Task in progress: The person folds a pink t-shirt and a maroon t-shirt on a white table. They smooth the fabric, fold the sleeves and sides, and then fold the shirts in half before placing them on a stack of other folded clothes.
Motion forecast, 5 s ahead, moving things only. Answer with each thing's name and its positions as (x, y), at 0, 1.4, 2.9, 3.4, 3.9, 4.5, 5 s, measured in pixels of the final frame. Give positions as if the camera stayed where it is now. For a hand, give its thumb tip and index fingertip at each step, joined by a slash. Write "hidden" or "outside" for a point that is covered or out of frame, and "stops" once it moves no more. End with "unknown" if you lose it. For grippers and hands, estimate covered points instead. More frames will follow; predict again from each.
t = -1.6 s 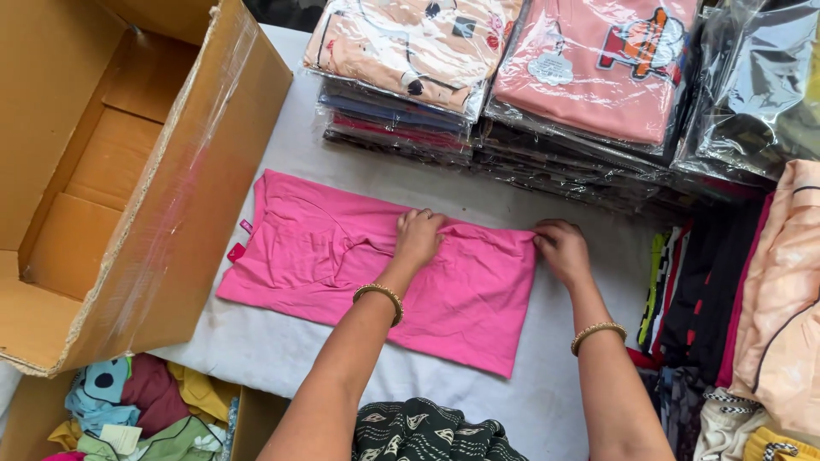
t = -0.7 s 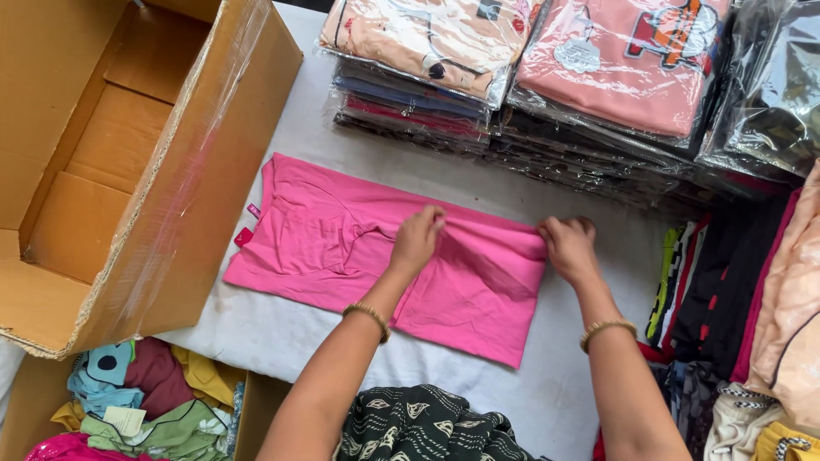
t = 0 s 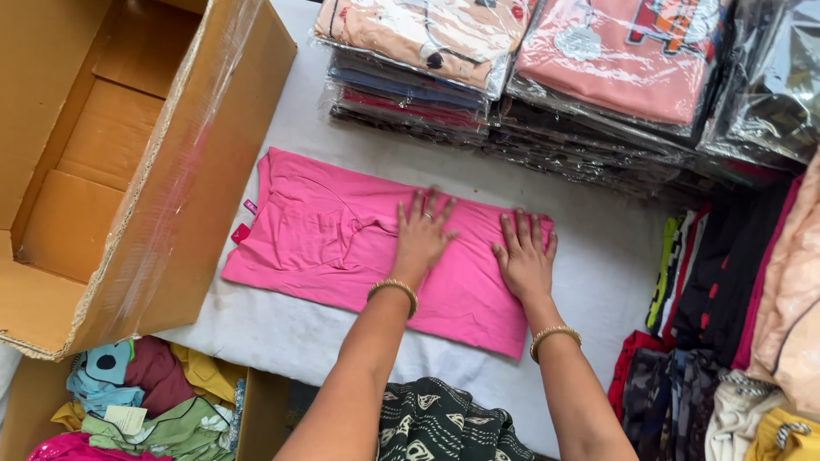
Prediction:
bright pink t-shirt: (388, 251) (369, 250) (412, 263) (394, 282) (378, 273) (445, 292) (492, 265)
left hand: (461, 234)/(457, 198) (389, 310)/(381, 302) (501, 384)/(505, 380) (424, 366)/(415, 354) (308, 306)/(289, 293) (327, 296)/(327, 281) (390, 265)/(400, 256)
right hand: (494, 246)/(504, 217) (420, 205)/(422, 196) (560, 246)/(565, 239) (509, 236)/(501, 217) (361, 194)/(355, 184) (566, 294)/(571, 281) (583, 325)/(600, 313)

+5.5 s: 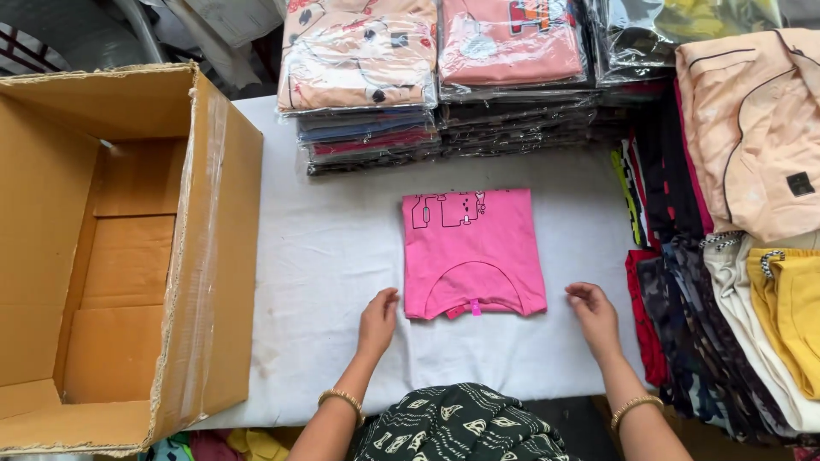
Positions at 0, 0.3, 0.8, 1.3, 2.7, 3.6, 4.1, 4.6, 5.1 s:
bright pink t-shirt: (473, 252) (474, 254) (468, 258) (468, 258) (456, 234) (465, 236) stops
left hand: (393, 303)/(396, 290) (417, 291)/(402, 268) (462, 224)/(461, 199) (443, 197)/(429, 175) (416, 249)/(413, 240) (323, 353)/(300, 335) (290, 356)/(277, 349) (286, 358)/(282, 350) (436, 239)/(427, 211)
right hand: (572, 297)/(571, 284) (539, 282)/(551, 267) (469, 220)/(474, 194) (486, 202)/(498, 179) (508, 241)/(512, 225) (564, 343)/(573, 312) (579, 348)/(590, 318) (579, 345)/(588, 316) (468, 211)/(478, 183)

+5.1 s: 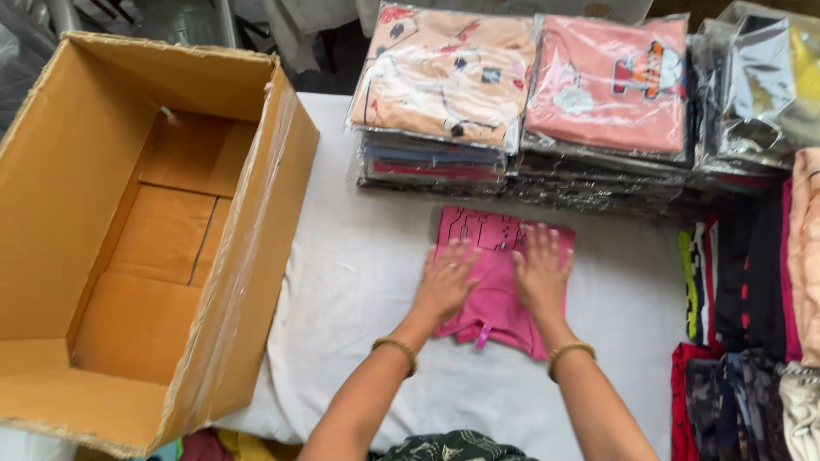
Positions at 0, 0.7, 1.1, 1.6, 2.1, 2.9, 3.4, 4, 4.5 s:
bright pink t-shirt: (500, 279) (500, 279) (500, 279) (498, 264) (649, 315) outside outside outside hidden
left hand: (476, 279)/(473, 247) (500, 251)/(491, 220) (482, 272)/(474, 243) (446, 275)/(436, 264) (591, 261)/(594, 213) (808, 274)/(819, 247) outside (393, 384)/(401, 370) (280, 406)/(222, 403)
right hand: (516, 256)/(533, 229) (529, 257)/(552, 233) (528, 289)/(549, 264) (544, 293)/(565, 284) (760, 316)/(752, 294) outside outside (804, 182)/outside unknown

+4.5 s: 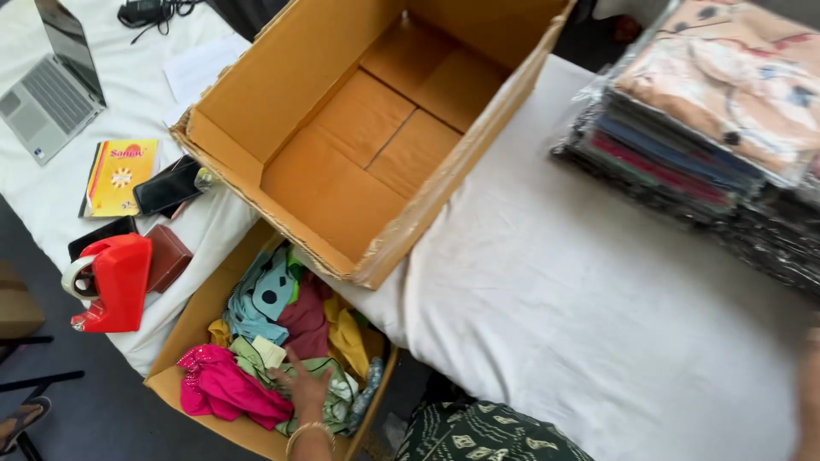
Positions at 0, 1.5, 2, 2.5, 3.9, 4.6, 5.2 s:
maroon t-shirt: (306, 320) (306, 320) (543, 280) (545, 282) (593, 333) (602, 302) (584, 324)
green floral and neon green clothes bundle: (307, 384) (430, 334) (318, 341) hidden (292, 293) stops
left hand: (331, 365)/(284, 344) (464, 307)/(458, 262) (278, 329)/(265, 299) unknown

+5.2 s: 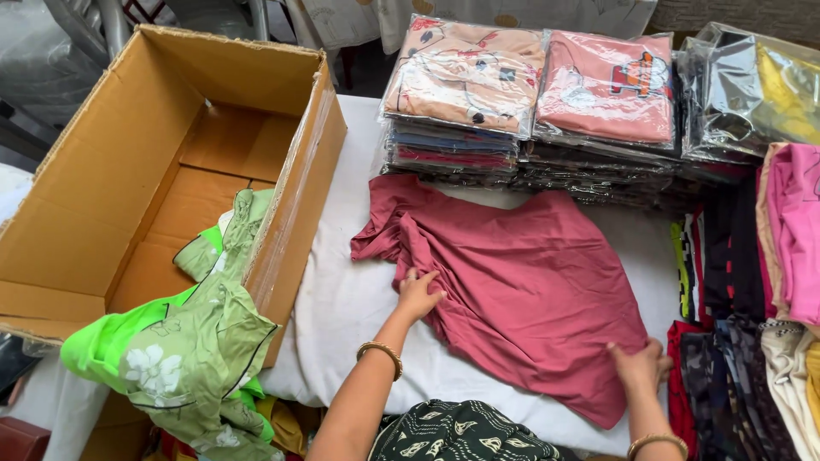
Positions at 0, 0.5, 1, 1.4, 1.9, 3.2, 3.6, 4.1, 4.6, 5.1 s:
maroon t-shirt: (519, 288) (498, 290) (496, 292) (502, 286) (479, 365) (503, 273) (503, 319) (511, 270) (526, 230) (490, 297)
left hand: (444, 291)/(438, 269) (352, 345)/(347, 346) (380, 358)/(381, 340) (392, 325)/(392, 324) (211, 327)/(211, 352) (341, 297)/(341, 290) (358, 389)/(359, 376) (340, 240)/(344, 251) (295, 241)/(312, 221) (329, 359)/(318, 320)
right hand: (612, 344)/(649, 335) (637, 371)/(640, 366) (626, 391)/(626, 369) (637, 377)/(630, 352) outside/(813, 393) (652, 356)/(662, 349) (638, 429)/(642, 426) (707, 301)/(698, 295) (799, 361)/(797, 335) (644, 422)/(650, 394)

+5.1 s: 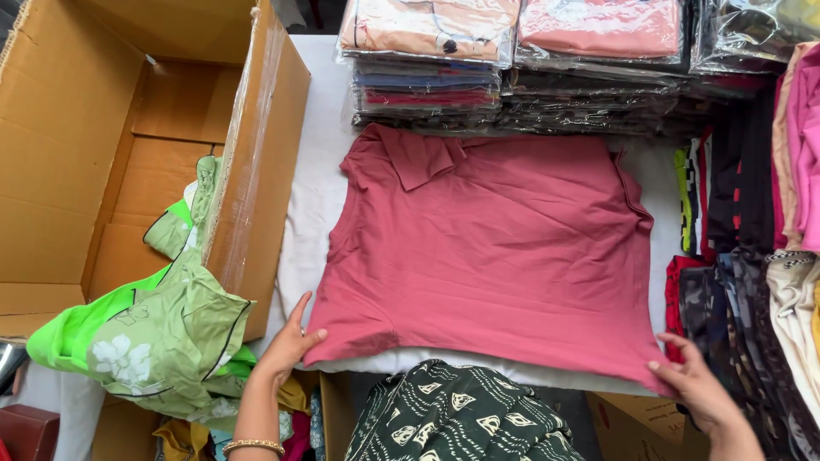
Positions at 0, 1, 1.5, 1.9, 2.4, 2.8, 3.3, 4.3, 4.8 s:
maroon t-shirt: (487, 256) (501, 221) (499, 235) (506, 240) (501, 239) (503, 239) stops
left hand: (327, 333)/(313, 294) (343, 259)/(336, 246) (329, 279)/(328, 276) (337, 292)/(334, 290) (339, 255)/(335, 256) (343, 256)/(336, 260) (346, 263)/(334, 264) (440, 288)/(435, 260) (391, 308)/(377, 280)
right hand: (651, 365)/(657, 336) (637, 306)/(646, 297) (654, 317)/(655, 319) (654, 328)/(667, 334) (649, 324)/(667, 326) (647, 325)/(665, 326) (645, 328)/(663, 331) (596, 272)/(615, 246) (476, 244)/(479, 230)

